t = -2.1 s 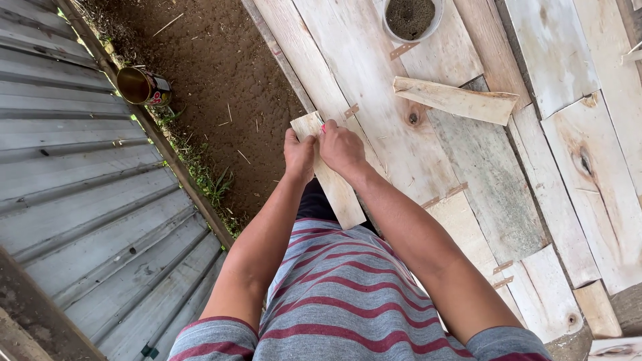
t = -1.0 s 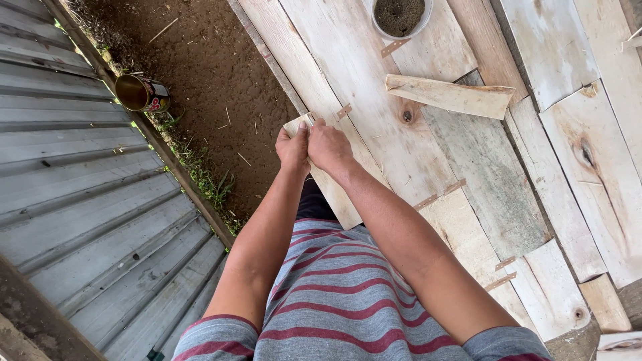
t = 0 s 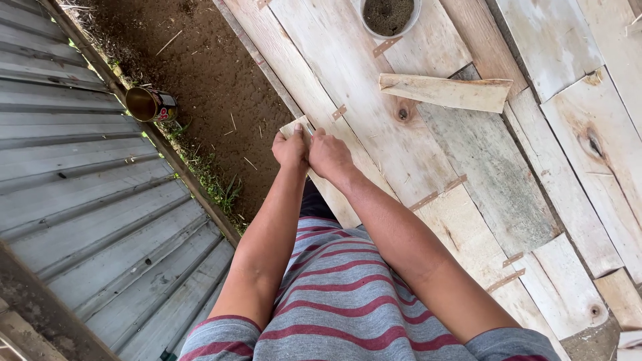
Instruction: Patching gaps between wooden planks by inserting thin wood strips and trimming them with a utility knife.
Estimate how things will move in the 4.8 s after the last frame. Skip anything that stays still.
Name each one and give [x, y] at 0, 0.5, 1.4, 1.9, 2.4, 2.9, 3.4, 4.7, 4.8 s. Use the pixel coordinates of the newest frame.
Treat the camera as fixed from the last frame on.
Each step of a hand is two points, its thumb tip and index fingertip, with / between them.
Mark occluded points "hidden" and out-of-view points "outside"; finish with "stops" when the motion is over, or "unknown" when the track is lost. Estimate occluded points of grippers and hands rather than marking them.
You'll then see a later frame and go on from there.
red utility knife: [312, 129] [317, 138] [326, 151] [312, 136] [307, 129] [306, 125] [306, 123] [314, 132] [313, 134]
left hand: [304, 124]/[300, 130] [302, 126]/[297, 132] [307, 122]/[300, 129] [305, 125]/[299, 127] [306, 125]/[301, 127] [304, 124]/[300, 128] [304, 115]/[302, 125] [315, 112]/[301, 123] [314, 113]/[302, 123]
right hand: [313, 141]/[319, 143] [316, 145]/[324, 148] [324, 155]/[331, 156] [310, 139]/[317, 139] [308, 134]/[315, 133] [308, 133]/[315, 132] [308, 134]/[314, 134] [316, 142]/[321, 143] [316, 144]/[322, 144]

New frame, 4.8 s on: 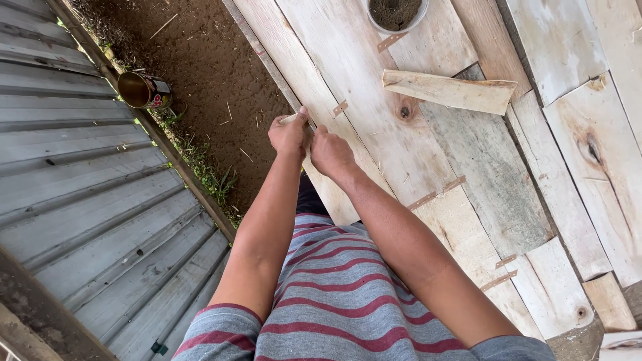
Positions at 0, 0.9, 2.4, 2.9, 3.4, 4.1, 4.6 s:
red utility knife: [313, 129] hidden [326, 148] [329, 152] [334, 158] [345, 179] [336, 139]
thin wood strip: hidden hidden [317, 133] [318, 135] [321, 135] [325, 144] [319, 134]
right hand: [316, 140]/[321, 140] [320, 146]/[325, 146] [328, 159]/[333, 159] [331, 165]/[336, 165] [336, 171]/[341, 172] [341, 185]/[350, 185] [324, 149]/[330, 142]

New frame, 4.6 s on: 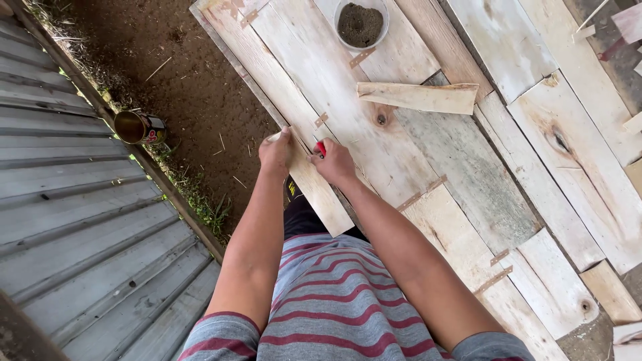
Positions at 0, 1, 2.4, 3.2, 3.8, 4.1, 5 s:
rectangular pale veneer piece: [311, 185] [372, 130] outside outside hidden hidden hidden
red utility knife: [320, 148] [421, 148] outside [522, 46] [414, 93] [415, 90] [418, 103]
thin wood strip: [304, 145] [434, 113] outside [530, 22] [421, 76] [423, 76] [415, 83]
left hand: [291, 127]/[283, 137] [386, 59]/[378, 69] outside outside [401, 73]/[430, 70] [405, 71]/[433, 69] [410, 88]/[430, 75]
right hand: [310, 158]/[315, 152] [421, 122]/[423, 125] outside [513, 29]/[515, 37] [407, 87]/[409, 94] [410, 84]/[412, 93] [410, 92]/[413, 97]

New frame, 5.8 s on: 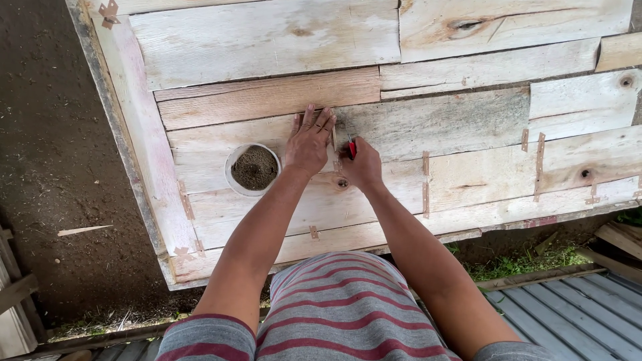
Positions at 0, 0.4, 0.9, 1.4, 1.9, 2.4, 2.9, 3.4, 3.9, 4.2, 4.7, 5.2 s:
red utility knife: [352, 149] [350, 144] [350, 144] [350, 141] [349, 135] [350, 136] [355, 139] [345, 113] stops
thin wood strip: [334, 142] [334, 140] [334, 135] [334, 135] [333, 131] [333, 131] [333, 131] [334, 123] stops
left hand: [329, 139]/[334, 117] [328, 140]/[334, 118] [332, 109]/[328, 110] [331, 105]/[326, 105] [330, 103]/[326, 104] [328, 141]/[332, 120] [333, 144]/[334, 117] [338, 145]/[333, 118] stops
right hand: [341, 155]/[349, 153] [338, 150]/[349, 151] [336, 149]/[347, 149] [339, 145]/[347, 146] [336, 142]/[346, 144] [344, 145]/[347, 146] [345, 145]/[348, 141] [338, 117]/[333, 99] [337, 117]/[336, 106] [339, 117]/[333, 105] [339, 117]/[335, 107] [341, 119]/[342, 115]

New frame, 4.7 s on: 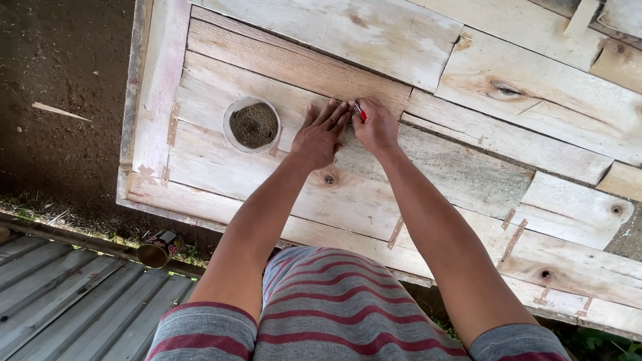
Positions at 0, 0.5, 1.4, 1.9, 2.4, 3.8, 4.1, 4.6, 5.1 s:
red utility knife: [361, 114] [361, 116] [364, 107] [361, 110] [358, 118] [362, 108] [361, 109] [375, 144] [365, 168]
right hand: [355, 117]/[355, 105] [356, 118]/[358, 115] [356, 112]/[357, 106] [357, 113]/[357, 110] [356, 116]/[356, 112] [354, 116]/[353, 110] [353, 116]/[352, 109] [362, 145]/[374, 134] [355, 169]/[370, 155]

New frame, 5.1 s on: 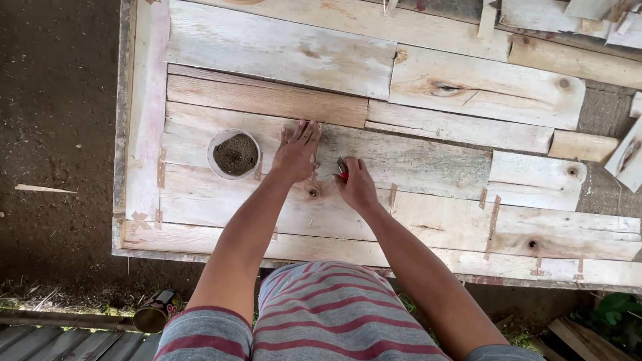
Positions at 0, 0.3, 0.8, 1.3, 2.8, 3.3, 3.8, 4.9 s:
red utility knife: [343, 173] [350, 160] [334, 118] [332, 120] [362, 195] stops
left hand: [317, 165]/[320, 130] [316, 163]/[321, 130] [317, 164]/[322, 130] [318, 164]/[321, 130] [301, 146]/[298, 131] [240, 20]/[237, 2] outside outside
right hand: [334, 177]/[345, 161] [336, 157]/[347, 143] [327, 117]/[331, 94] [324, 122]/[327, 100] [327, 138]/[340, 114] [258, 18]/[287, 1] outside outside

